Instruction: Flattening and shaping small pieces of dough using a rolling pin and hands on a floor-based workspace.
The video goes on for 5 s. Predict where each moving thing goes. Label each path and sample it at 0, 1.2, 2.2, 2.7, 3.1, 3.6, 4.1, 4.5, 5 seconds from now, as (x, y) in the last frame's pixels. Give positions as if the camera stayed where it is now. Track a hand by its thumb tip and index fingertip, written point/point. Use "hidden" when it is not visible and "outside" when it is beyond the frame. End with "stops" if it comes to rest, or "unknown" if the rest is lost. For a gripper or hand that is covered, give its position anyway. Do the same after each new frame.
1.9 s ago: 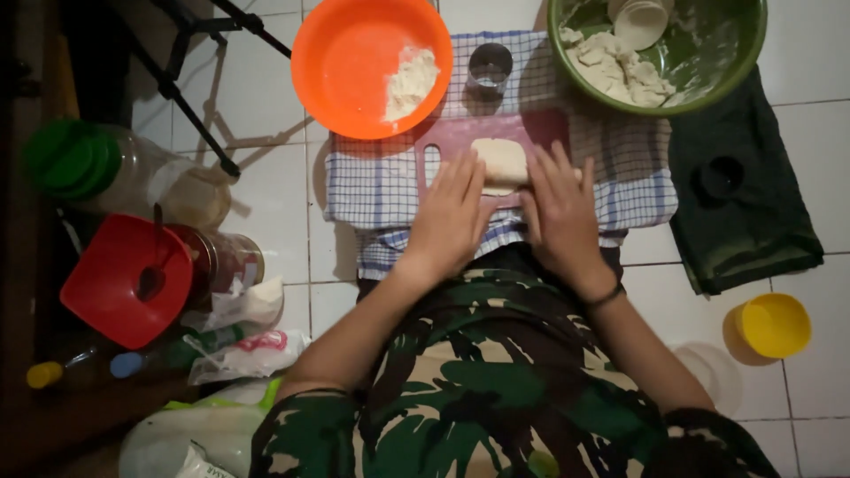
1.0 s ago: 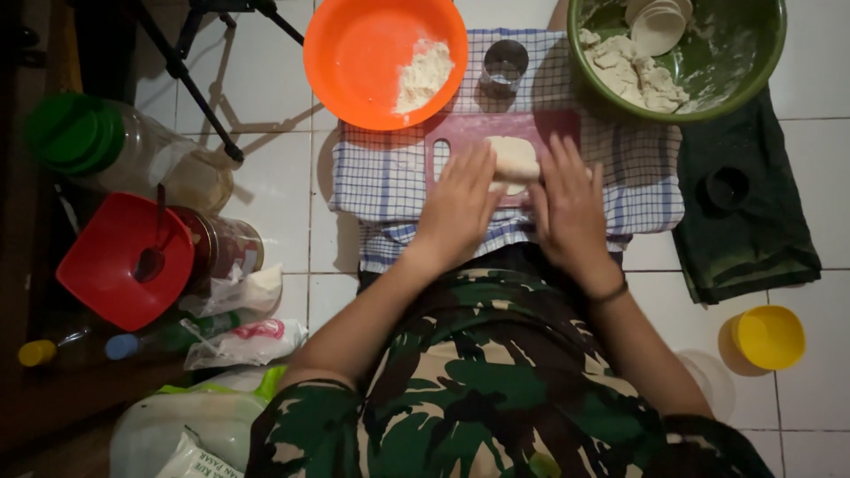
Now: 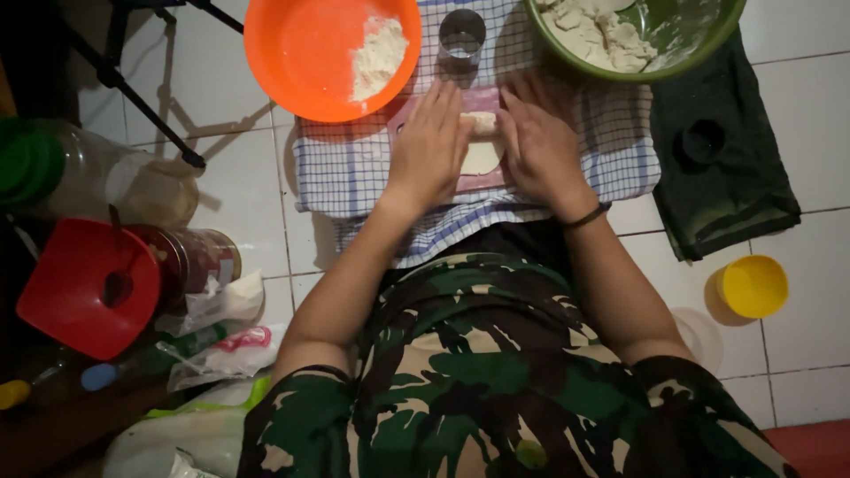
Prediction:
wooden rolling pin: (483, 123) (551, 101) (589, 118) stops
metal ring cutter: (461, 37) (461, 37) (461, 37) (471, 58) (487, 106) (494, 131) (485, 136) stops
left hand: (472, 126)/(457, 92) (491, 173)/(454, 99) (483, 129)/(488, 102) (469, 86)/(464, 77) (490, 138)/(479, 123) (471, 124)/(471, 88) (448, 106)/(464, 97) (450, 106)/(465, 105) (392, 94)/(432, 94)
right hand: (502, 119)/(502, 92) (571, 128)/(587, 117) (527, 130)/(530, 134) (517, 126)/(518, 109) (480, 155)/(521, 71) (492, 158)/(499, 100) (478, 164)/(490, 106) stops

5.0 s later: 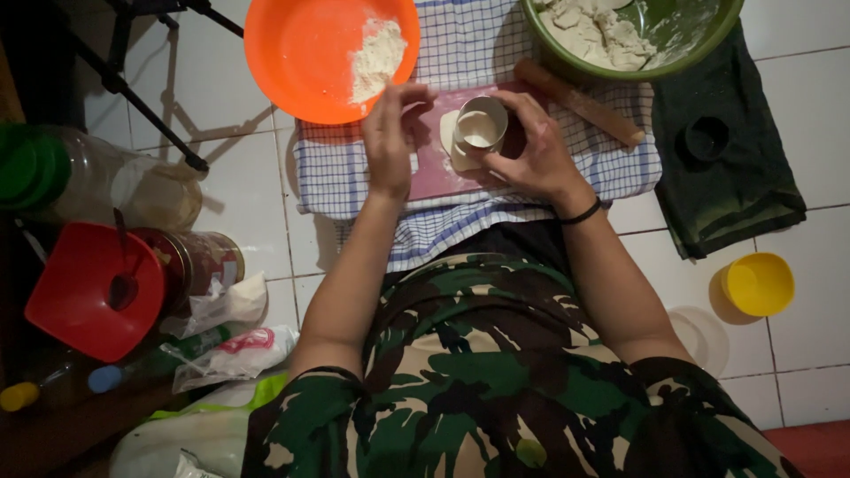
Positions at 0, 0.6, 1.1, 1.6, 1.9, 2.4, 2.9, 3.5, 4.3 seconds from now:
left hand: (387, 91)/(426, 90) (325, 73)/(357, 46) (324, 79)/(367, 56) (317, 64)/(365, 38) (420, 99)/(442, 77) (496, 95)/(498, 83) (505, 108)/(506, 100) (503, 112)/(503, 112) (511, 119)/(513, 120)
right hand: (481, 158)/(488, 96) (476, 155)/(482, 95) (479, 157)/(481, 96) (435, 214)/(432, 181) (419, 217)/(405, 191) (429, 209)/(421, 196) (430, 213)/(427, 194) (418, 227)/(427, 179) (417, 233)/(428, 183)

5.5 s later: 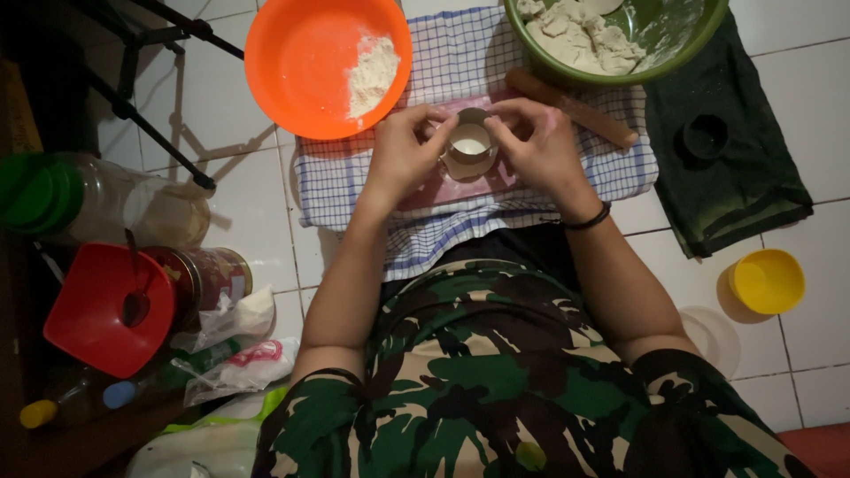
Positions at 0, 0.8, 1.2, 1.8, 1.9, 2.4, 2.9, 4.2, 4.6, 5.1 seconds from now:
metal ring cutter: (469, 138) (467, 135) (467, 134) (468, 132) (468, 132) (460, 114) (462, 118) (472, 123) (473, 112) (480, 103)
left hand: (457, 126)/(452, 121) (453, 120)/(451, 124) (452, 119)/(451, 126) (449, 121)/(452, 113) (451, 121)/(451, 110) (475, 137)/(467, 103) (476, 147)/(467, 113) (435, 111)/(463, 100) (439, 115)/(472, 119) (474, 135)/(459, 89)
right hand: (490, 125)/(486, 112) (494, 129)/(483, 114) (487, 123)/(484, 113) (486, 122)/(486, 119) (488, 116)/(487, 115) (513, 113)/(502, 99) (506, 148)/(493, 115) (475, 150)/(480, 144) (476, 152)/(485, 98) (478, 143)/(484, 97)

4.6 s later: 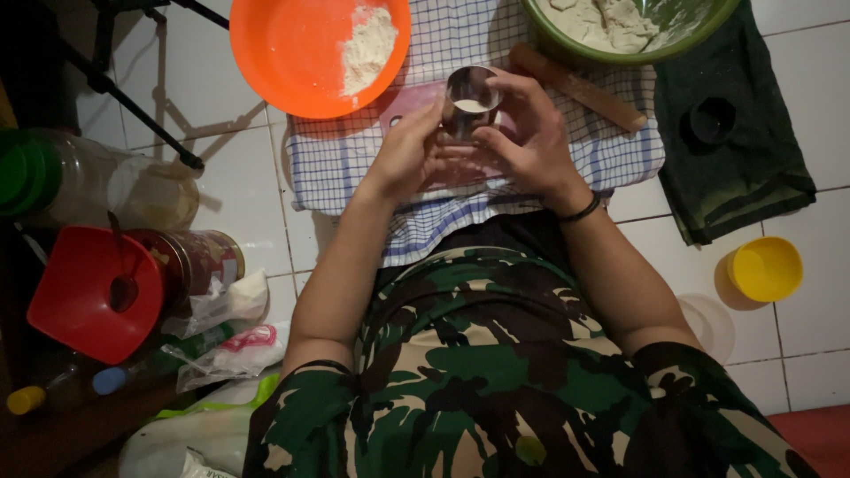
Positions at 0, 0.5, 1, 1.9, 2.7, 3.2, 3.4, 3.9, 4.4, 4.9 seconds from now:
left hand: (437, 101)/(471, 106) (473, 123)/(459, 74) (456, 121)/(454, 75) (448, 127)/(450, 96) (451, 98)/(453, 90) (449, 94)/(455, 88) (452, 92)/(456, 88) (447, 92)/(454, 90) (469, 151)/(447, 76) (451, 149)/(447, 68)
right hand: (475, 140)/(486, 84) (477, 131)/(484, 83) (486, 128)/(488, 83) (486, 133)/(488, 112) (483, 98)/(480, 93) (482, 94)/(480, 95) (483, 92)/(480, 91) (478, 89)/(476, 85) (457, 117)/(463, 73) (451, 132)/(442, 116)

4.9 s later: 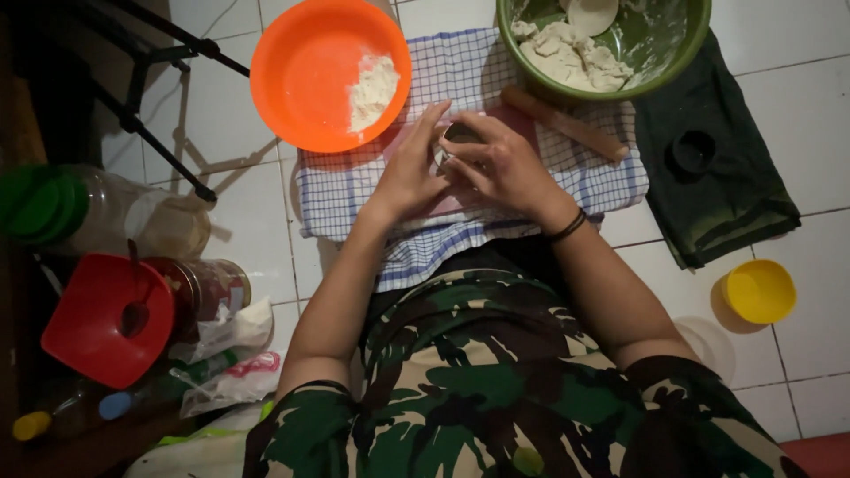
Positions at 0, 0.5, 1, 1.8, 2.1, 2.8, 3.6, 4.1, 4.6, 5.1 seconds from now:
metal ring cutter: (461, 141) (462, 142) (470, 126) (445, 63) stops
left hand: (453, 178)/(448, 104) (454, 174)/(452, 108) (478, 187)/(446, 101) (451, 151)/(452, 131) (470, 172)/(458, 142) (454, 148)/(460, 128) (449, 145)/(449, 102) (464, 157)/(460, 125) (472, 184)/(463, 130) (472, 186)/(463, 126)
right hand: (452, 163)/(443, 148) (448, 164)/(442, 148) (453, 157)/(470, 82) (483, 117)/(475, 91) (499, 133)/(493, 117) (489, 142)/(485, 125) (477, 141)/(472, 101) (462, 160)/(476, 124) (468, 164)/(478, 134) (469, 162)/(476, 139)

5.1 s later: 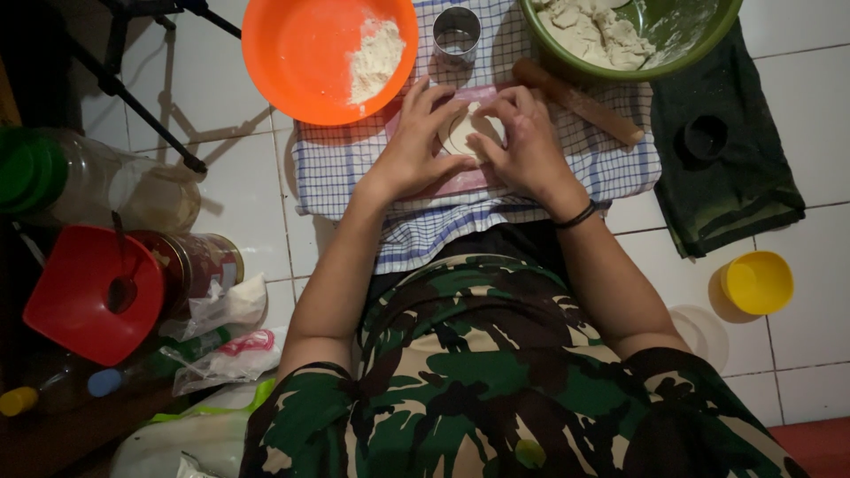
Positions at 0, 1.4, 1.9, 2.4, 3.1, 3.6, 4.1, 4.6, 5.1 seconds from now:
small piece of dough: (469, 133) (436, 145) (436, 145) (436, 145) (454, 132) (471, 138) (454, 121) (442, 131) (405, 122)
round dough disc: (467, 133) (276, 29) (267, 27) (273, 19) (282, 5) stops
left hand: (474, 167)/(469, 103) (263, 26)/(259, 27) (259, 21)/(245, 17) (288, 12)/outside (455, 178)/(449, 107) (463, 161)/(463, 125) (454, 122)/(449, 105) (443, 132)/(447, 102) (411, 122)/(410, 102)
right hand: (474, 142)/(481, 118) (293, 15)/(299, 15) unknown

